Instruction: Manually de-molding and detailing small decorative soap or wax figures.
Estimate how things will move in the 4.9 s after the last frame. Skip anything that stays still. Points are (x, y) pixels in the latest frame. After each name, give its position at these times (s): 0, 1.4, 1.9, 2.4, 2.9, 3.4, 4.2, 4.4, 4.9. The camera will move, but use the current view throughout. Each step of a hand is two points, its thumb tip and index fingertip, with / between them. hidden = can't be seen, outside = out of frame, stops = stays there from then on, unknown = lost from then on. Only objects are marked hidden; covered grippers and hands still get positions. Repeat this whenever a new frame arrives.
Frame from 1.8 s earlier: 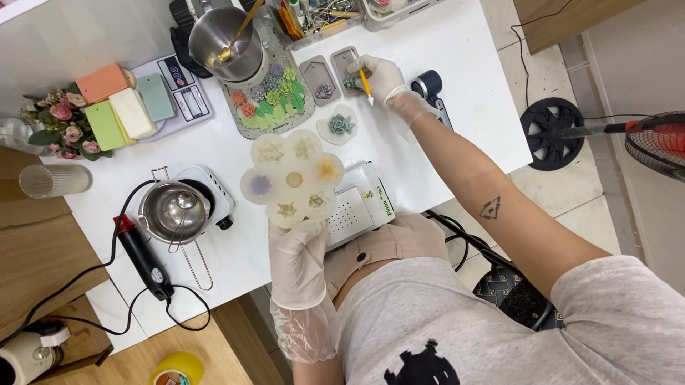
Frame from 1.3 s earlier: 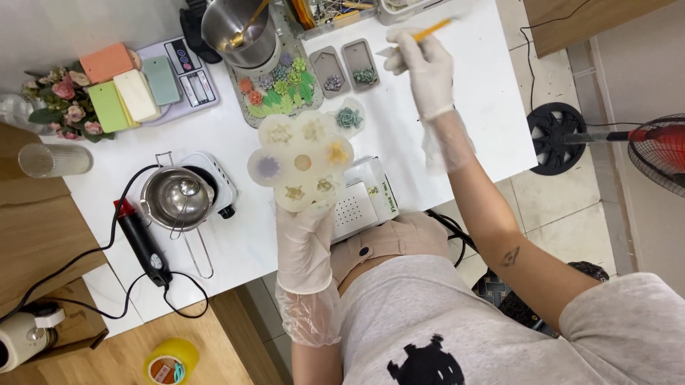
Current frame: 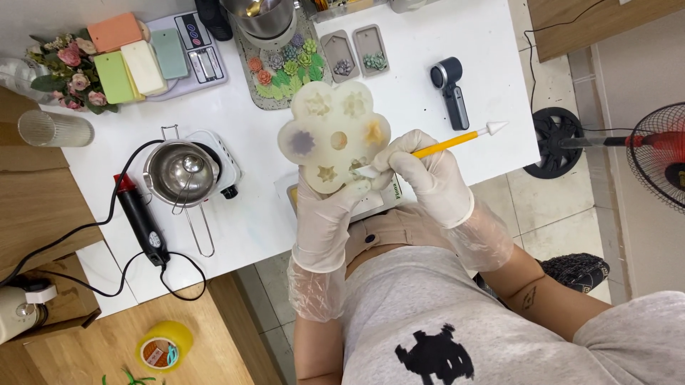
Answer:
flower-shaped translucent silicone mold: (335, 138) (290, 167) (293, 175) (294, 172) (261, 173) (228, 178) (247, 209) (251, 218) (259, 212)
yellow sculpting tool with white tips: (437, 148) (400, 63) (392, 64) (417, 59) (333, 198) (271, 217) (243, 188) (244, 181) (251, 166)
left hand: (368, 183)/(342, 135) (316, 203)/(287, 164) (319, 208)/(292, 172) (330, 206)/(287, 160) (294, 207)/(263, 168) (251, 209)/(234, 176) (230, 222)/(248, 195) (229, 223)/(256, 199) (238, 214)/(261, 200)
right hand: (397, 157)/(389, 161) (381, 61)/(375, 52) (375, 64)/(370, 53) (385, 53)/(371, 53) (301, 208)/(288, 204) (241, 217)/(231, 211) (224, 202)/(221, 196) (225, 200)/(224, 194) (235, 183)/(239, 180)

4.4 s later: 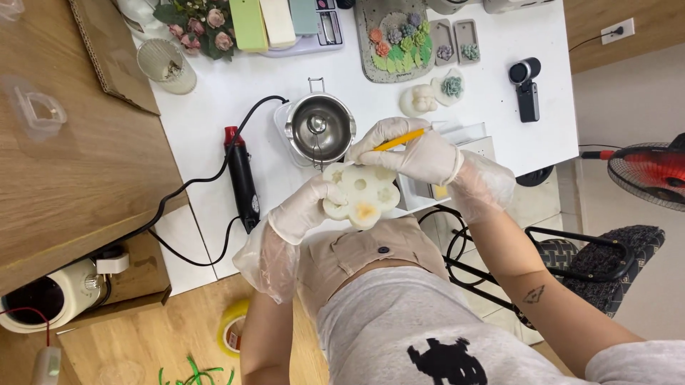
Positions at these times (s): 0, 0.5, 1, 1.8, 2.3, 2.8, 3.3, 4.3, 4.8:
flower-shaped translucent silicone mold: (360, 190) (362, 185) (362, 185) (345, 171) (324, 140) (347, 150) (355, 150) (362, 124) (363, 115)
yellow sculpting tool with white tips: (394, 143) (387, 130) (389, 125) (382, 101) (421, 159) (423, 172) (446, 168) (467, 189) (468, 137)
left hand: (339, 193)/(361, 171) (340, 186)/(361, 173) (339, 184)/(356, 182) (330, 188)/(343, 161) (338, 166)/(324, 137) (356, 178)/(341, 145) (365, 182)/(349, 139) (372, 155)/(355, 107) (376, 151)/(357, 103)
right hand: (364, 162)/(358, 157) (364, 147)/(361, 145) (363, 143)/(360, 141) (356, 113)/(357, 119) (382, 151)/(379, 152) (385, 168)/(396, 168) (405, 168)/(398, 171) (419, 169)/(422, 167) (421, 131)/(402, 141)

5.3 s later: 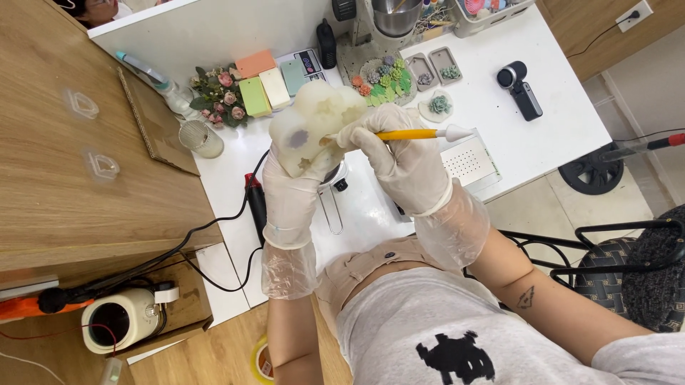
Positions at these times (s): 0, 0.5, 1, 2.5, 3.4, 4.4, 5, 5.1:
flower-shaped translucent silicone mold: (317, 127) (321, 127) (321, 128) (313, 125) (302, 126) (294, 120) (300, 124) (298, 126)
yellow sculpting tool with white tips: (398, 135) (405, 134) (416, 132) (380, 112) (348, 123) (365, 138) (358, 129) (354, 130)
left hand: (330, 150)/(312, 121) (336, 148)/(315, 116) (335, 149)/(315, 113) (324, 146)/(306, 117) (317, 141)/(299, 118) (308, 143)/(291, 118) (314, 147)/(299, 122) (313, 149)/(298, 122)
right hand: (356, 131)/(352, 136) (365, 133)/(365, 141) (372, 130)/(370, 142) (348, 120)/(338, 136) (324, 125)/(324, 130) (338, 144)/(327, 144) (329, 133)/(321, 132) (325, 136)/(317, 136)

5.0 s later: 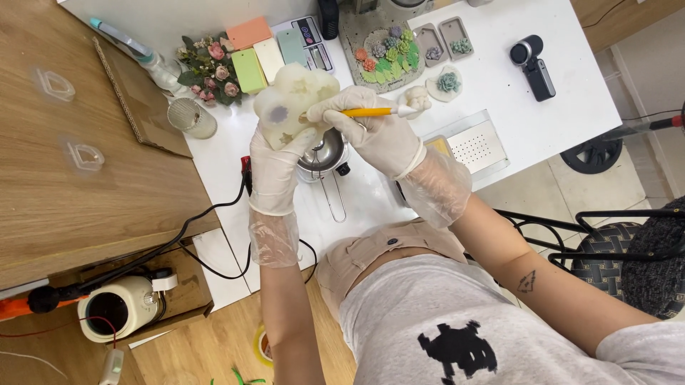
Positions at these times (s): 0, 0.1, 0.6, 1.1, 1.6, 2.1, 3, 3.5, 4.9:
flower-shaped translucent silicone mold: (295, 105) (294, 107) (295, 116) (290, 115) (291, 120) (292, 118) (288, 116) (292, 122) (306, 114)
yellow sculpting tool with white tips: (360, 112) (355, 114) (355, 106) (365, 110) (360, 120) (371, 122) (385, 130) (370, 133) (370, 115)
left hand: (312, 131)/(295, 102) (311, 133)/(294, 103) (308, 139)/(293, 112) (308, 138)/(293, 107) (313, 140)/(295, 107) (316, 140)/(289, 92) (313, 138)/(292, 91) (312, 143)/(287, 90) (322, 138)/(298, 90)
right hand: (327, 117)/(319, 116) (323, 122)/(315, 120) (325, 118)/(316, 127) (332, 122)/(321, 130) (327, 133)/(322, 133) (335, 130)/(322, 137) (343, 139)/(333, 137) (330, 142)/(322, 138) (335, 129)/(332, 129)

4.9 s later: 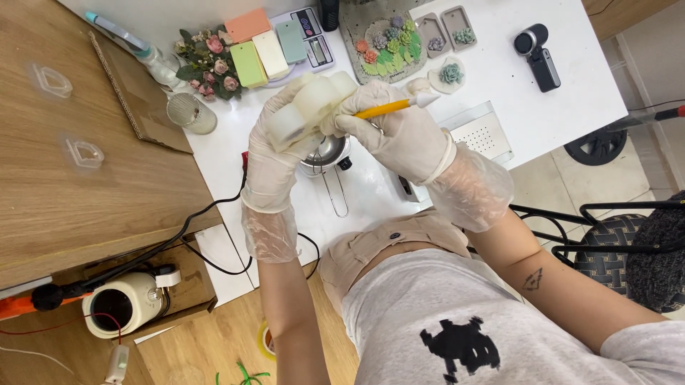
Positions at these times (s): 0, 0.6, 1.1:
flower-shaped translucent silicone mold: (309, 109) (308, 105) (302, 86)
yellow sculpting tool with white tips: (375, 111) (388, 106) (383, 151)
left hand: (325, 134)/(301, 85) (322, 134)/(298, 87) (313, 118)/(295, 84)
right hand: (339, 125)/(336, 125) (349, 118)/(340, 126) (344, 140)/(326, 127)

